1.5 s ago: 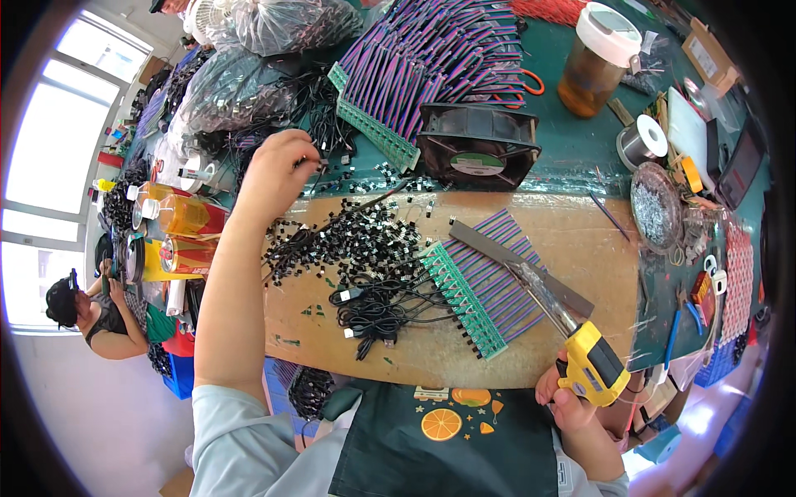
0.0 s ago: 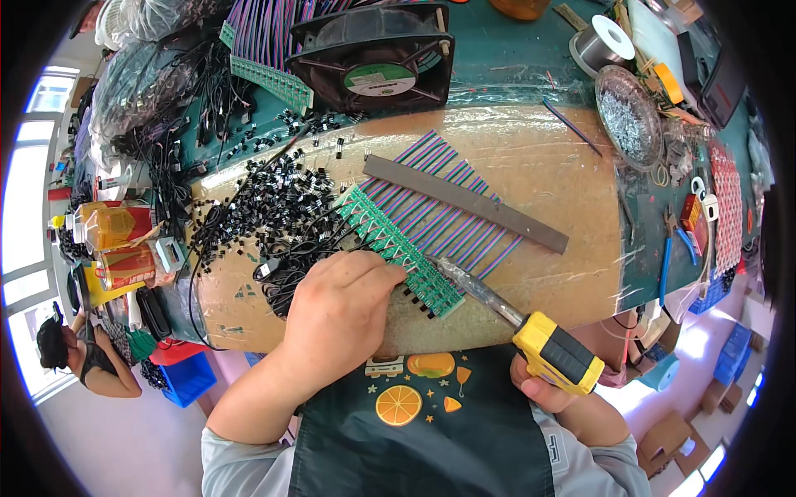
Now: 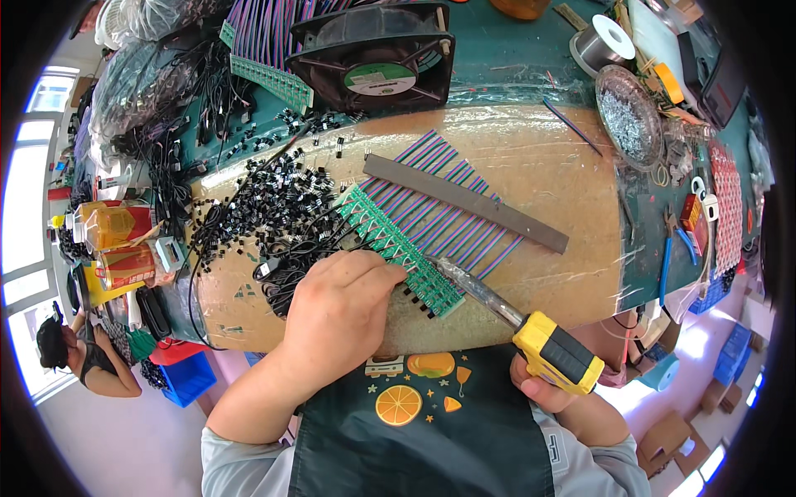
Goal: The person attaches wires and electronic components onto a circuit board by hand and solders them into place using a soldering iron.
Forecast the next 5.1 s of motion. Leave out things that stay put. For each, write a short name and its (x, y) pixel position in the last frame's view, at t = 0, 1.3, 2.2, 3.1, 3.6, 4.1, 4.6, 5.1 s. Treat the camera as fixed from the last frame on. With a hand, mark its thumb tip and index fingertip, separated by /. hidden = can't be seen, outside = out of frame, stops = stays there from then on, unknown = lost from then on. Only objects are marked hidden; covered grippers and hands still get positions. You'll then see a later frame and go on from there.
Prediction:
yellow soldering gun: (547, 348) (546, 350) (535, 358) (542, 360) (553, 361) (577, 318) (576, 308) (576, 310)
bundle of black USB cables: (221, 87) (221, 87) (221, 87) (221, 87) (221, 87) (221, 87) (215, 72) (145, 108)
left hand: (387, 283)/(398, 273) (387, 293)/(405, 275) (390, 291)/(408, 275) (391, 292)/(408, 278) (391, 292)/(408, 277) (271, 138)/(257, 117) (227, 105)/(213, 74) (134, 136)/(124, 101)
right hand: (512, 387)/(523, 382) (513, 386)/(524, 382) (510, 382)/(521, 376) (513, 395)/(513, 364) (518, 392)/(518, 373) (535, 365)/(538, 305) (538, 354)/(536, 295) (536, 355)/(536, 297)

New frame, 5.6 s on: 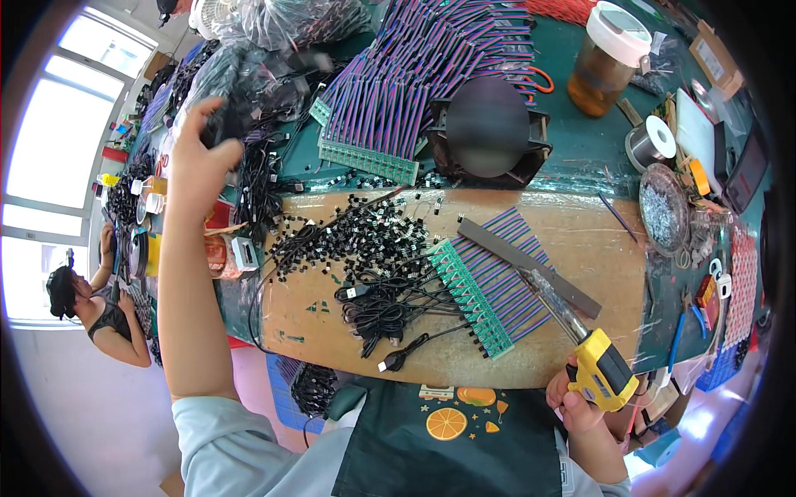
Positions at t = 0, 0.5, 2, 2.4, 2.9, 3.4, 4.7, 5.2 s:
yellow soldering gun: (598, 364) (599, 365) (512, 352) (504, 359) (522, 375) (561, 395) (568, 414) (564, 407)
bundle of black USB cables: (236, 118) (327, 185) (307, 194) stops
coiled black USB cable: hidden hidden (472, 379) (477, 385) (481, 390) (478, 331) (478, 324) (479, 321)
left hand: (232, 143)/(221, 102) (323, 198)/(321, 171) (457, 378)/(465, 372) (466, 384)/(473, 377) (474, 396)/(475, 390) (461, 338)/(471, 331) (467, 334)/(476, 326) (466, 332)/(472, 325)
right hand: (560, 400)/(568, 350) (560, 401)/(568, 353) (494, 384)/(502, 348) (481, 403)/(498, 343) (487, 399)/(500, 359) (521, 424)/(531, 412) (537, 436)/(538, 413) (537, 431)/(538, 410)

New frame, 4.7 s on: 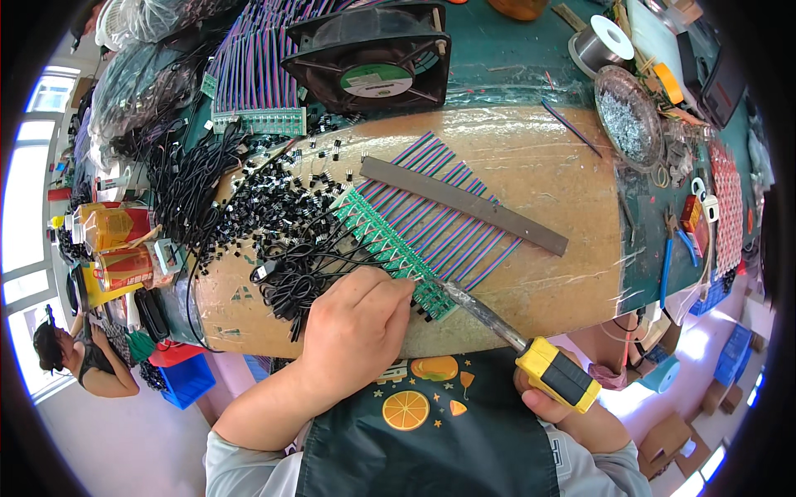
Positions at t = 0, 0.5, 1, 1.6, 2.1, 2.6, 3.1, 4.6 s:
yellow soldering gun: (550, 369) (543, 361) (548, 364) (548, 367) (548, 368) (546, 363) (541, 359) (681, 267)
left hand: (403, 295)/(410, 285) (402, 293)/(405, 284) (402, 292)/(406, 283) (404, 296)/(409, 290) (404, 297)/(410, 289) (404, 299)/(411, 288) (402, 306)/(417, 281) (407, 313)/(418, 282)
right hand: (517, 398)/(514, 371) (516, 392)/(514, 368) (518, 394)/(516, 373) (516, 395)/(516, 375) (518, 397)/(515, 378) (516, 392)/(515, 382) (511, 392)/(514, 367) (649, 295)/(645, 247)

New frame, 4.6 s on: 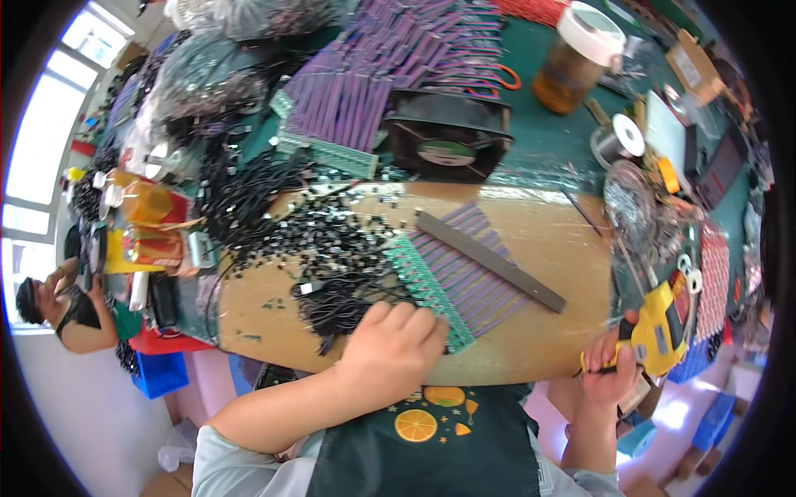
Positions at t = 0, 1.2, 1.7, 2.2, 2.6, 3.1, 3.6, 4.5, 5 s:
yellow soldering gun: (655, 323) (584, 336) (585, 340) (585, 341) (565, 354) (499, 358) (544, 361) (533, 404) (535, 404)
coiled black USB cable: hidden (282, 175) (366, 339) (444, 381) (448, 381) (467, 394) (461, 369) (448, 323) (449, 323)
left hand: (423, 345)/(437, 320) (266, 182)/(271, 156) (319, 350)/(334, 308) (415, 396)/(432, 385) (418, 391)/(439, 384) (423, 405)/(454, 398) (394, 389)/(419, 367) (412, 340)/(436, 325) (418, 344)/(436, 325)
right hand: (625, 345)/(626, 308) (548, 370)/(550, 319) (546, 375)/(549, 322) (542, 380)/(545, 324) (517, 386)/(521, 362) (471, 402)/(476, 361) (490, 396)/(494, 384) (507, 429)/(508, 405) (505, 429)/(508, 410)

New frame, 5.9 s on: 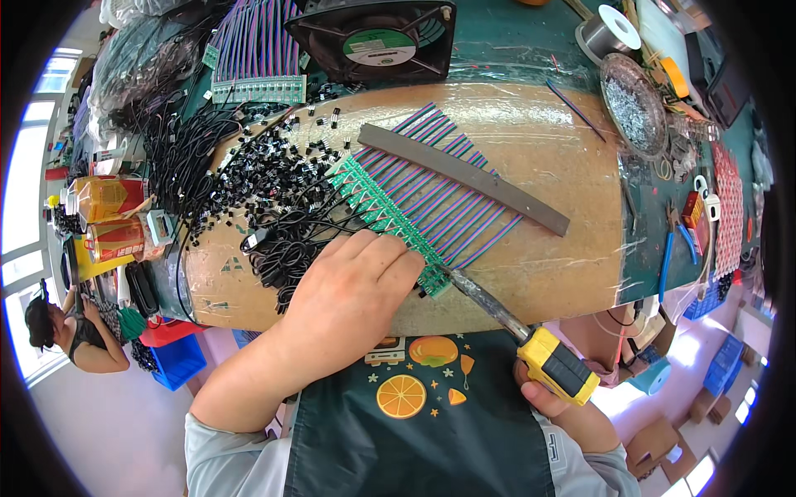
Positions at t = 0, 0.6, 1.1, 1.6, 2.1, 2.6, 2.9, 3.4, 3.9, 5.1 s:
yellow soldering gun: (550, 359) (549, 358) (546, 355) (563, 357) (675, 223) (616, 273) (607, 273) (607, 278) (605, 282) (552, 355)
coiled black USB cable: hidden hidden hidden hidden hidden hidden (231, 123) (118, 112) hidden (436, 289)
right hand: (517, 386)/(521, 375) (513, 385)/(518, 375) (517, 384)/(523, 372) (526, 382)/(531, 372) (644, 245)/(645, 216) (580, 312)/(576, 248) (572, 310)/(572, 247) (561, 319)/(564, 251) (554, 329)/(556, 254) (504, 380)/(507, 356)

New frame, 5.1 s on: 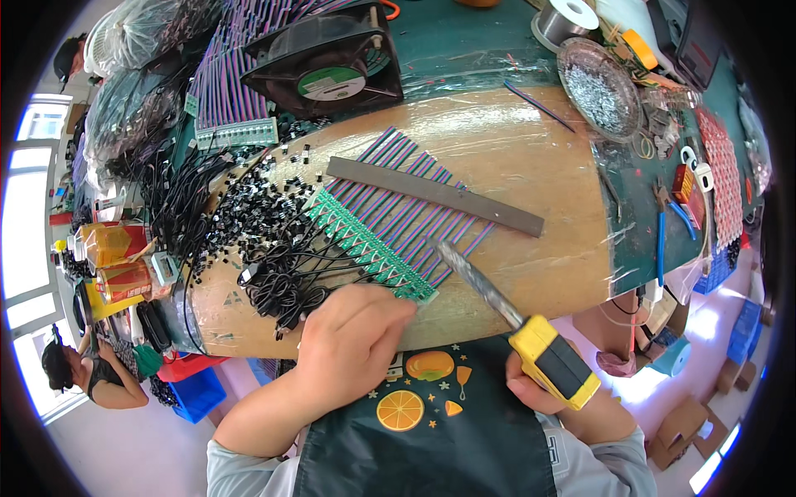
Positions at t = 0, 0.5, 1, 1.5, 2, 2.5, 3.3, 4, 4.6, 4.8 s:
yellow soldering gun: (547, 355) (503, 326) (557, 328) (542, 366) (543, 360) (556, 367) (543, 362) (550, 362) (655, 238) (597, 262)
coiled black USB cable: (415, 304) (451, 369) (408, 321) (408, 292) (407, 290) (408, 291) (413, 296) (413, 294) (322, 359) (322, 359)
left hand: (397, 317)/(407, 307) (424, 384)/(444, 367) (387, 351)/(402, 337) (394, 307)/(402, 295) (396, 303)/(401, 294) (396, 302)/(401, 293) (399, 307)/(405, 300) (397, 307)/(404, 298) (341, 282)/(337, 277) (224, 218)/(220, 213)
right hand: (501, 385)/(502, 361) (454, 375)/(447, 341) (498, 362)/(505, 355) (512, 395)/(508, 368) (513, 391)/(512, 367) (523, 394)/(519, 372) (515, 393)/(515, 371) (519, 392)/(523, 382) (622, 270)/(618, 221) (568, 308)/(559, 248)

